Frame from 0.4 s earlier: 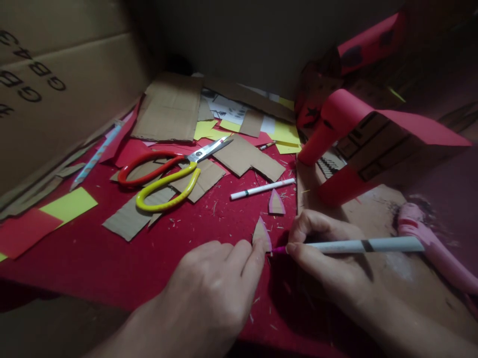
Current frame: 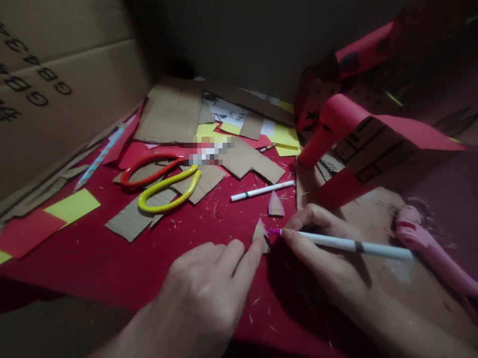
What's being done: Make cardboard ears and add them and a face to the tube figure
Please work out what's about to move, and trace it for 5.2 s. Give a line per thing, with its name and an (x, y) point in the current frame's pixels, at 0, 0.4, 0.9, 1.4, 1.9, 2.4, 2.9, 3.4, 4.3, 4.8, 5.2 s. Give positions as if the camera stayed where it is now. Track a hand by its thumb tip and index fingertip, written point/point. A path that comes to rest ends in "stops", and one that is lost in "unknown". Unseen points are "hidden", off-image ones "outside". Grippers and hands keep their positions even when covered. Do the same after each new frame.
white marker with pink tip: (341, 244) (323, 241) (322, 244) (321, 243) (319, 239) (318, 238) (327, 240) (321, 246) (320, 243) stops
left hand: (236, 267)/(265, 238) (238, 275)/(266, 243) (241, 274)/(267, 242) (244, 276)/(268, 244) (241, 276)/(268, 246) (239, 276)/(266, 244) (239, 279)/(268, 245) (243, 277)/(266, 247) stops
right hand: (283, 231)/(292, 240) (273, 227)/(276, 236) (271, 227)/(279, 240) (269, 227)/(275, 239) (271, 226)/(275, 233) (272, 225)/(275, 230) (274, 226)/(283, 238) (268, 234)/(278, 247) (267, 231)/(273, 243) (270, 231)/(277, 243) (271, 231)/(279, 244)

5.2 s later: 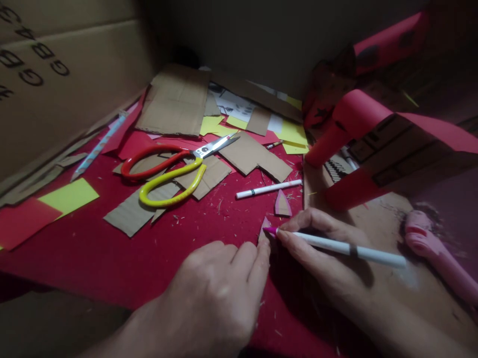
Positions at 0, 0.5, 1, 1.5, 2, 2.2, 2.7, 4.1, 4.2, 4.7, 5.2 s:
white marker with pink tip: (335, 246) (340, 243) (334, 243) (336, 242) (338, 242) (336, 244) (344, 244) (337, 251) (337, 252) (334, 249) (338, 250)
right hand: (280, 231)/(286, 245) (280, 227)/(291, 239) (278, 228)/(286, 238) (280, 225)/(288, 237) (281, 224)/(290, 236) (282, 225)/(288, 239) (284, 225)/(294, 238) (276, 234)/(289, 250) (276, 237)/(288, 253) (276, 237)/(285, 251) (278, 235)/(286, 249)

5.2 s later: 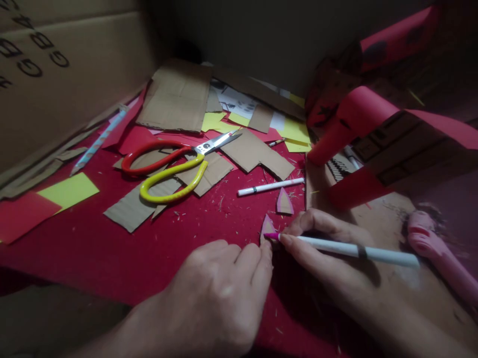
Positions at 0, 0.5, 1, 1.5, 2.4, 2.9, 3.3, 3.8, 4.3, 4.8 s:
white marker with pink tip: (341, 249) (353, 242) (357, 246) (355, 246) (343, 251) (343, 251) (348, 253) (351, 255) (355, 255) (346, 256)
pointed cardboard ear with pink edges: (267, 232) (268, 234) (271, 238) (271, 241) (268, 240) (270, 240) (270, 240) (265, 241) stops
left hand: (251, 274)/(275, 248) (254, 280)/(280, 249) (259, 215)/(258, 219) (271, 219)/(275, 222) (269, 219)/(268, 225) (268, 218)/(268, 224) (267, 219)/(267, 225) (269, 222)/(269, 228) (270, 232)/(270, 230) (272, 231)/(270, 229)
right hand: (280, 233)/(288, 247) (288, 222)/(297, 232) (294, 236)/(303, 247) (293, 236)/(302, 248) (281, 235)/(286, 245) (279, 238)/(286, 249) (281, 237)/(289, 250) (282, 240)/(292, 253) (286, 240)/(293, 255) (280, 238)/(287, 250)

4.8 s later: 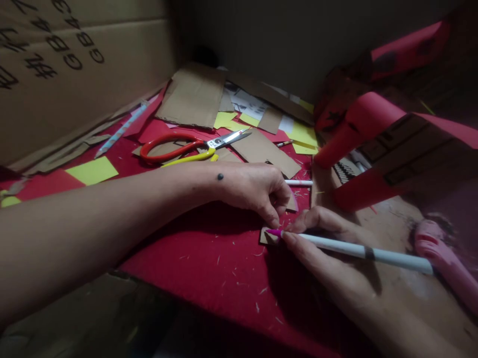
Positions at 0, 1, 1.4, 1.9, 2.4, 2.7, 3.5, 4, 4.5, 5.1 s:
right hand: (284, 229)/(290, 242) (280, 234)/(288, 250) (279, 240)/(286, 254) (281, 241)/(288, 256) unknown

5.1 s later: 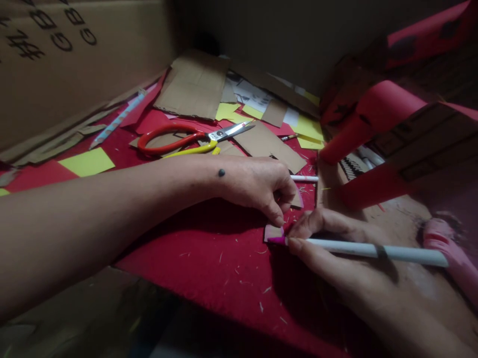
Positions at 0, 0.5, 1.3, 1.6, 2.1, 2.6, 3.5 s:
white marker with pink tip: (358, 249) (363, 247) (360, 244) (370, 244) (374, 245) (374, 247) (374, 250)
left hand: (278, 222)/(274, 218) (279, 222)/(274, 219) (280, 222)/(274, 219) (287, 219)/(278, 220) (282, 208)/(283, 211) (281, 220)/(282, 217) (275, 220)/(276, 218)
right hand: (286, 239)/(295, 249) (287, 230)/(299, 247) (287, 226)/(297, 242) (293, 229)/(306, 244) (307, 224)/(309, 244) unknown

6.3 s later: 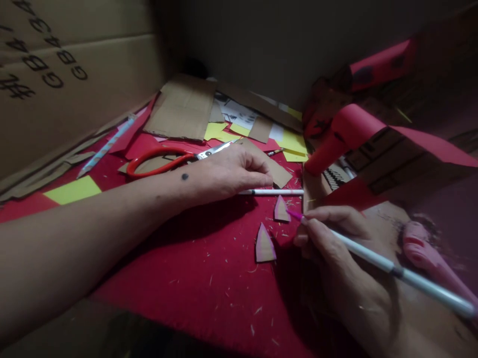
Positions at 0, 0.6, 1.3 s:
white marker with pink tip: hidden (389, 261) (373, 260)

